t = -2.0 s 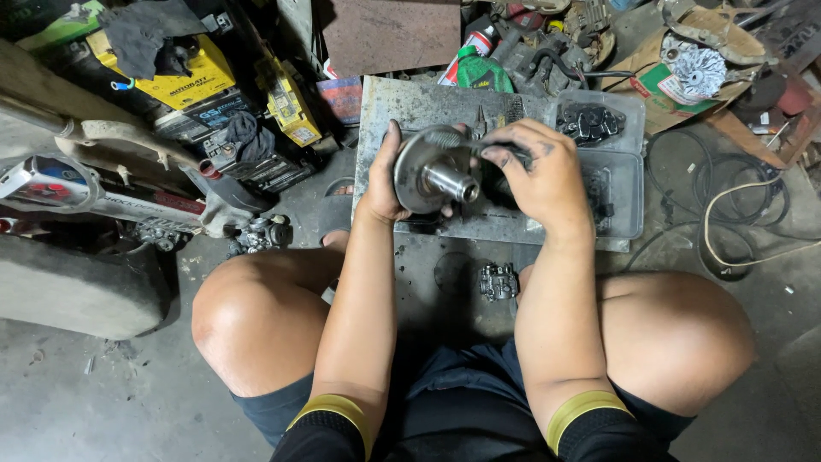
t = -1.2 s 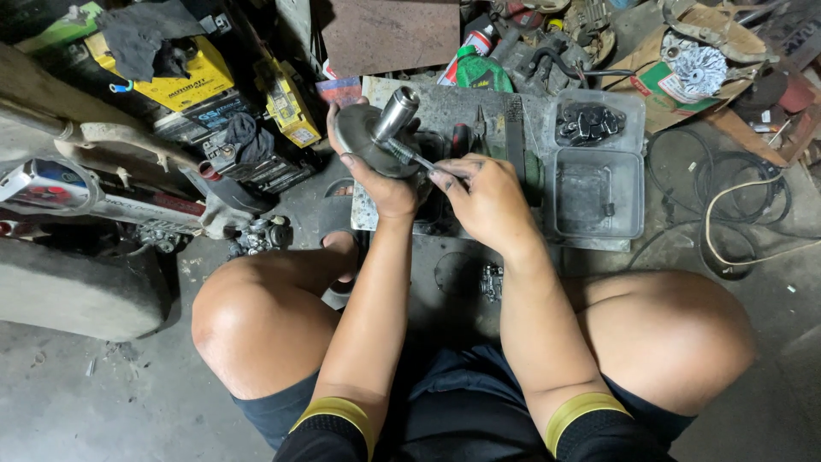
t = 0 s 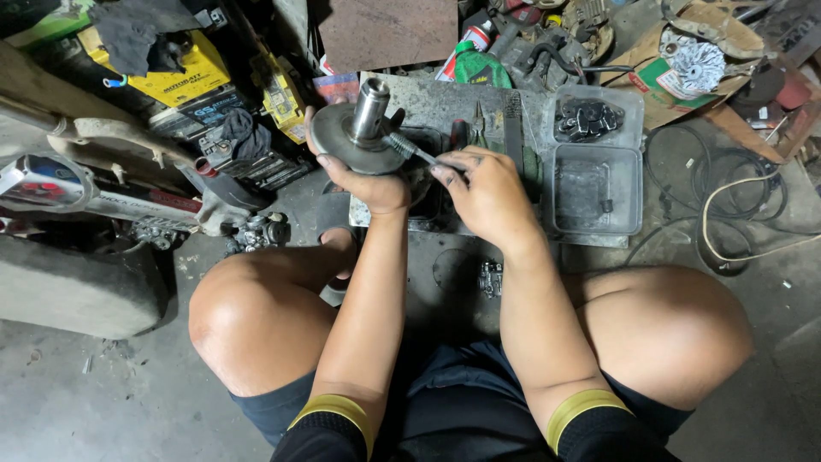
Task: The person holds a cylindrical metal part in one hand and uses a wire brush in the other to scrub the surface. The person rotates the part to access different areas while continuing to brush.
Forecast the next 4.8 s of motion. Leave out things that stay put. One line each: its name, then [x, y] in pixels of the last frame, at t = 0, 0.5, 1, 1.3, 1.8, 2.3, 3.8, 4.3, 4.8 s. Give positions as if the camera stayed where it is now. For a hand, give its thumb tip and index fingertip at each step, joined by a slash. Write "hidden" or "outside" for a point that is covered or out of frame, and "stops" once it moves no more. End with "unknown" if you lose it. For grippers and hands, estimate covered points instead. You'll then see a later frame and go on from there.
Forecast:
metal pulley disc with shaft: [361, 135] [375, 131] [379, 131] [384, 131] [389, 132] [394, 136] [408, 143] [399, 140] [400, 140]
small wire brush: [423, 155] [430, 158] [428, 175] [455, 146] [449, 156] [447, 167] [469, 149] [462, 146] [466, 140]
left hand: [309, 160]/[296, 125] [322, 145]/[338, 93] [318, 139]/[342, 86] [323, 133]/[355, 84] [331, 124]/[371, 75] [338, 121]/[391, 87] [356, 113]/[419, 88] [341, 116]/[405, 85] [346, 120]/[404, 88]
right hand: [440, 168]/[433, 161] [445, 167]/[440, 159] [443, 179]/[434, 174] [467, 154]/[463, 148] [461, 164]/[457, 158] [460, 174]/[453, 171] [481, 158]/[485, 151] [483, 158]/[484, 155] [476, 149]/[482, 145]

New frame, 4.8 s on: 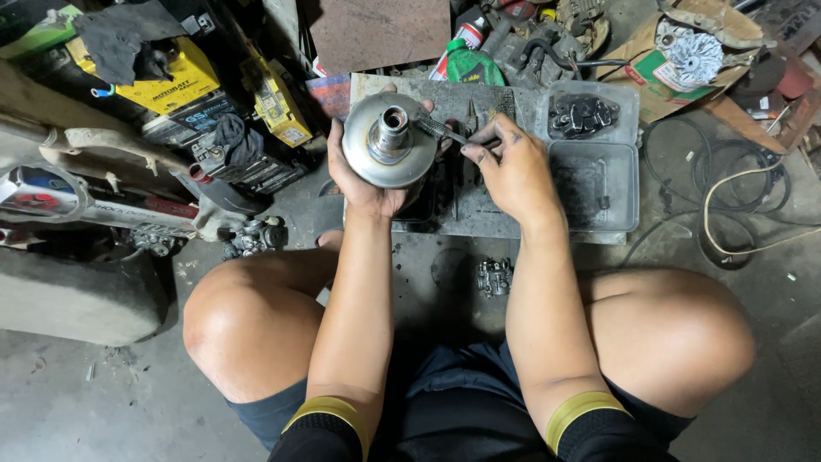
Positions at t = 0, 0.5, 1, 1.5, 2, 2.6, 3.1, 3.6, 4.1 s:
metal pulley disc with shaft: [390, 139] [385, 134] [398, 135] [398, 133] [406, 122] [400, 115] [396, 119] [385, 132] [404, 143]
small wire brush: [457, 137] [480, 124] hidden hidden hidden [502, 119] [448, 143] [451, 144] [463, 130]
left hand: [335, 120]/[393, 86] [328, 114]/[375, 90] [350, 105]/[399, 97] [349, 104]/[404, 96] [359, 90]/[418, 81] [347, 85]/[408, 76] [344, 90]/[417, 86] [338, 99]/[407, 91] [367, 103]/[433, 102]
right hand: [467, 145]/[474, 142] [485, 147]/[491, 133] [462, 172]/[454, 155] [445, 144]/[447, 157] [449, 138]/[441, 157] [492, 116]/[491, 109] [467, 157]/[464, 145] [468, 157]/[463, 146] [480, 145]/[478, 134]

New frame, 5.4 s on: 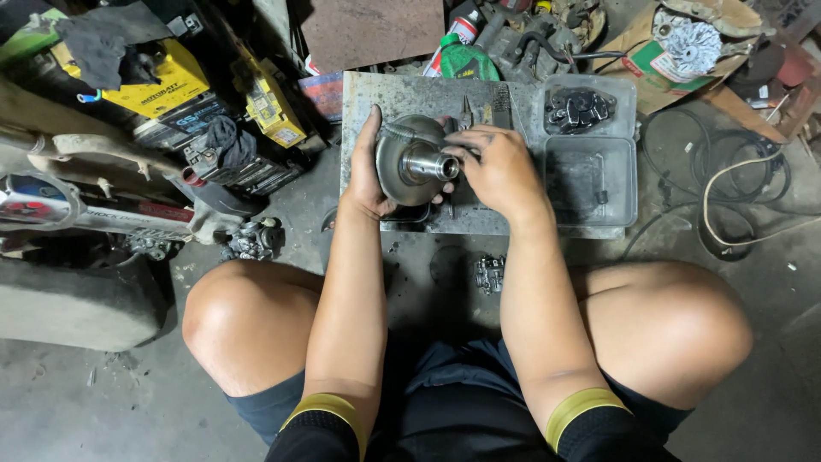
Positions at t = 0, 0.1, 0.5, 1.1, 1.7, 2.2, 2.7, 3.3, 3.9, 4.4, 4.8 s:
metal pulley disc with shaft: [416, 162] [416, 161] [419, 163] [401, 149] [400, 144] [395, 141] [380, 136] [377, 136] [378, 138] [394, 147] [404, 151]
small wire brush: [431, 140] [433, 134] [441, 132] [447, 120] [438, 121] [448, 117] [437, 124] [450, 127] [440, 139] [445, 132] [450, 123]
left hand: [376, 108]/[444, 126] [377, 109]/[446, 123] [386, 107]/[441, 123] [363, 106]/[419, 111] [364, 101]/[408, 102] [355, 106]/[397, 83] [328, 116]/[371, 80] [323, 115]/[371, 87] [331, 116]/[384, 88] [344, 118]/[417, 91] [360, 113]/[430, 96]
right hand: [453, 148]/[447, 142] [452, 145]/[447, 139] [460, 144]/[455, 137] [469, 142]/[466, 135] [460, 143]/[456, 137] [464, 140]/[465, 136] [452, 146]/[451, 140] [466, 145]/[464, 138] [457, 151]/[455, 142] [461, 146]/[461, 136] [461, 139]/[465, 131]

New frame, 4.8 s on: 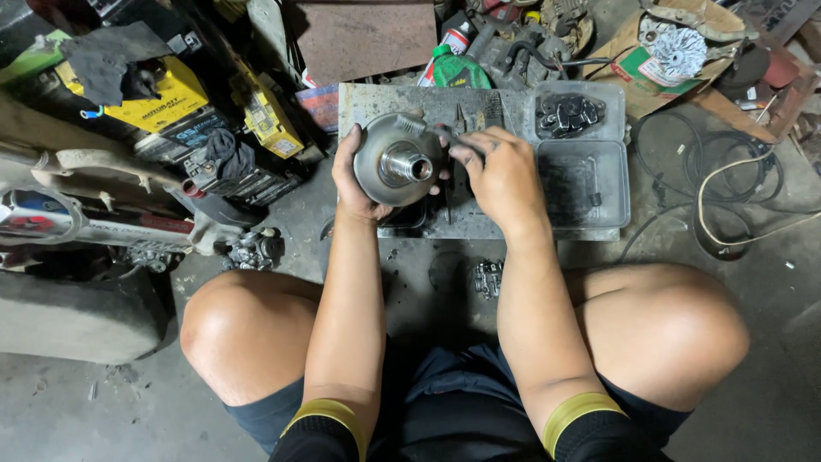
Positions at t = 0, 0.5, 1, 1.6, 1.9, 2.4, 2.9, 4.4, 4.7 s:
metal pulley disc with shaft: [398, 160] [394, 158] [387, 155] [364, 149] [359, 151] [368, 152] [381, 157] [369, 152] [360, 145]
small wire brush: [441, 133] [451, 130] [439, 137] [444, 145] [449, 138] [441, 132] [435, 131] [434, 135] [424, 147]
left hand: [353, 125]/[421, 108] [354, 121]/[406, 114] [344, 125]/[392, 115] [313, 125]/[359, 108] [316, 124]/[367, 106] [319, 122]/[373, 103] [335, 122]/[393, 117] [315, 125]/[368, 91] [303, 124]/[356, 89]
right hand: [453, 148]/[457, 141] [465, 148]/[468, 142] [454, 160]/[454, 153] [456, 157]/[454, 146] [458, 149]/[459, 136] [456, 149]/[454, 139] [448, 149]/[448, 138] [450, 146]/[448, 133] [449, 156]/[439, 154]

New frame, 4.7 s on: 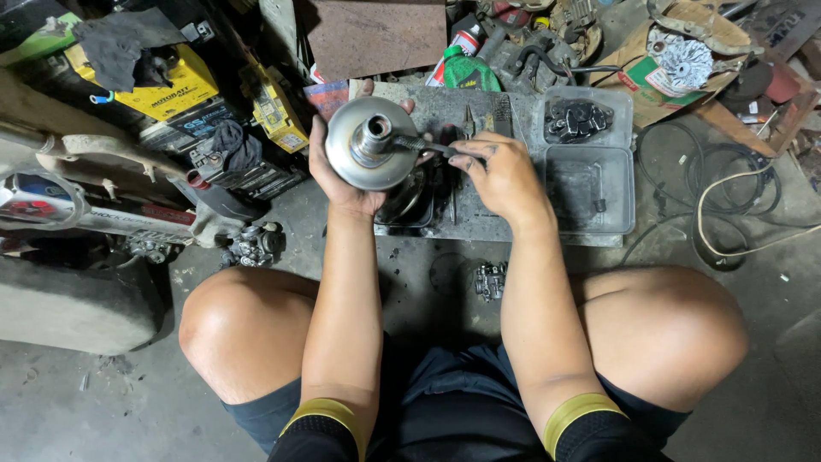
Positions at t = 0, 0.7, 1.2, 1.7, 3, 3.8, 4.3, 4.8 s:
small wire brush: [435, 148] [435, 155] [438, 149] [415, 175] [452, 146] [432, 173] [423, 191] [414, 186]
right hand: [459, 158]/[449, 155] [451, 166]/[444, 163] [453, 159]/[451, 150] [433, 187]/[429, 173] [463, 156]/[462, 143] [445, 176]/[446, 170] [434, 192]/[434, 186] [431, 192]/[426, 182]

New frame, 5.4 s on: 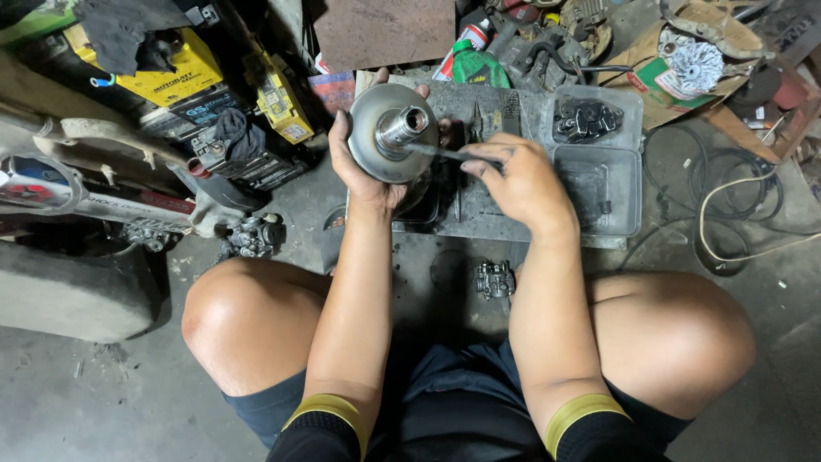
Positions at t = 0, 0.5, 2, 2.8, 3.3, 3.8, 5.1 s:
metal pulley disc with shaft: [394, 132] [392, 129] [407, 132] [385, 122] [370, 118] [368, 123] [383, 130]
small wire brush: [446, 154] [432, 161] [428, 165] [451, 156] [434, 151] [421, 163] [448, 142]
left hand: [342, 111]/[388, 73] [341, 113]/[380, 75] [357, 120]/[382, 77] [318, 120]/[356, 71] [309, 121]/[317, 84] [310, 131]/[325, 94] [319, 119]/[360, 81]
right hand: [466, 164]/[461, 153] [449, 169]/[442, 159] [442, 169]/[439, 161] [469, 165]/[467, 156] [458, 169]/[455, 161] [440, 177]/[439, 169] [462, 160]/[462, 149]

